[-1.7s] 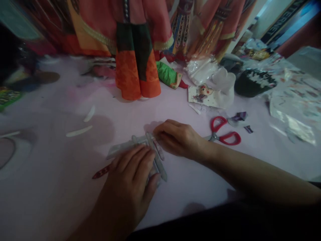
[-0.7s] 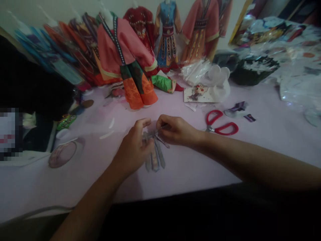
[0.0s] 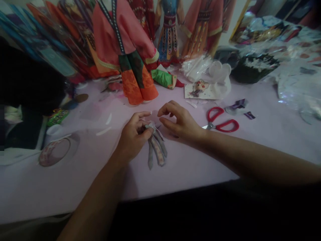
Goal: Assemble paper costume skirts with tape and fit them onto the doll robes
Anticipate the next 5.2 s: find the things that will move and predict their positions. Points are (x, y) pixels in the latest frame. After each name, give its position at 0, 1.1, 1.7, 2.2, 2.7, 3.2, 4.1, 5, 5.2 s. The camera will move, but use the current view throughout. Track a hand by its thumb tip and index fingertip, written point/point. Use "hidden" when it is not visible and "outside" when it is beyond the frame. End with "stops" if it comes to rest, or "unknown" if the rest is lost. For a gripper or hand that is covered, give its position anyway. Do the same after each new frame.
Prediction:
right hand: (163, 121)/(161, 120) (159, 129)/(158, 131) (158, 128)/(159, 130) (158, 128)/(159, 130) (158, 128)/(159, 129) (159, 130)/(157, 131) (158, 130)/(159, 129) (159, 128)/(162, 127) (158, 130)/(160, 128)

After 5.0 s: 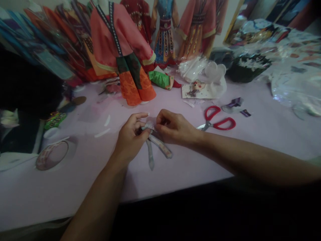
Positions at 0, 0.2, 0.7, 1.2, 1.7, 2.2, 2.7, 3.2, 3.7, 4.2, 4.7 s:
right hand: (158, 127)/(161, 126) (157, 129)/(159, 128) (157, 131)/(158, 129) (157, 134)/(158, 131) (157, 133)/(158, 130) (161, 130)/(158, 129) (158, 127)/(153, 119) (158, 118)/(157, 111) (158, 114)/(158, 109) (154, 129)/(152, 115) (154, 128)/(151, 115)

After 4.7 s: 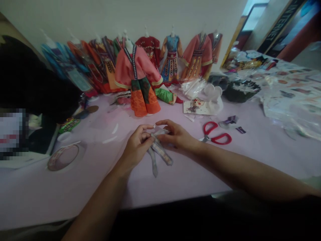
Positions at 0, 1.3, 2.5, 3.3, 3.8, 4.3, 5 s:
grey paper skirt piece with hanging strips: (156, 145) (164, 142) (165, 148) (160, 148) stops
red patterned paper strip: hidden hidden (128, 166) (132, 162) (134, 160) (144, 155) (152, 150)
left hand: (157, 137)/(154, 128) (157, 133)/(161, 127) (162, 143)/(164, 131) (143, 140)/(146, 134) (134, 159)/(134, 159) (147, 153)/(145, 152) (159, 147)/(158, 147)
right hand: (158, 138)/(156, 126) (163, 129)/(165, 129) (165, 133)/(166, 134) (167, 137)/(167, 138) (162, 146)/(164, 144) (159, 142)/(164, 140) (164, 145)/(164, 146)

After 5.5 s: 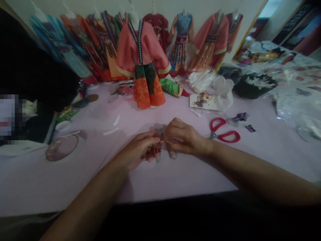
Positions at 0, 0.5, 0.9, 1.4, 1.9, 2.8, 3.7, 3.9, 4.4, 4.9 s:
red patterned paper strip: (154, 149) (154, 146) (158, 142) (160, 135) (160, 139) stops
left hand: (163, 140)/(161, 144) (162, 139)/(158, 141) (164, 138)/(159, 141) (162, 136)/(162, 131) (162, 136)/(160, 135) (163, 139)/(163, 138) (162, 138)/(163, 139) (162, 138)/(163, 139) stops
right hand: (166, 142)/(166, 144) (167, 136)/(166, 136) (165, 139)/(168, 139) (168, 132)/(171, 131) (164, 137)/(167, 136) (166, 141)/(168, 140) (166, 140)/(167, 140) (165, 141)/(167, 140) (165, 141)/(167, 140) (169, 138)/(166, 135)

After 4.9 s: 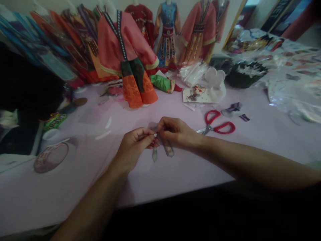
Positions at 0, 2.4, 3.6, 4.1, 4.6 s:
left hand: (157, 137)/(155, 136) (153, 134)/(150, 139) (156, 133)/(153, 140) (154, 136)/(152, 143) (156, 134)/(156, 140)

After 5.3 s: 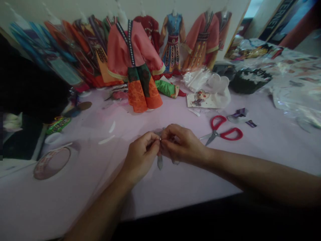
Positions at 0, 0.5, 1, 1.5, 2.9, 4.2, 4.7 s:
red patterned paper strip: (159, 141) hidden hidden hidden (159, 139) (155, 134) (143, 129)
left hand: (160, 141)/(161, 145) (161, 144)/(162, 146) (160, 144)/(162, 146) (160, 144)/(160, 147) (161, 141)/(161, 145) (157, 137)/(157, 139) (145, 131)/(146, 131)
right hand: (163, 143)/(165, 143) (166, 144)/(166, 143) (167, 145)/(167, 143) (166, 146)/(167, 145) (165, 142)/(167, 141) (258, 58)/(250, 65) (167, 128)/(162, 129)

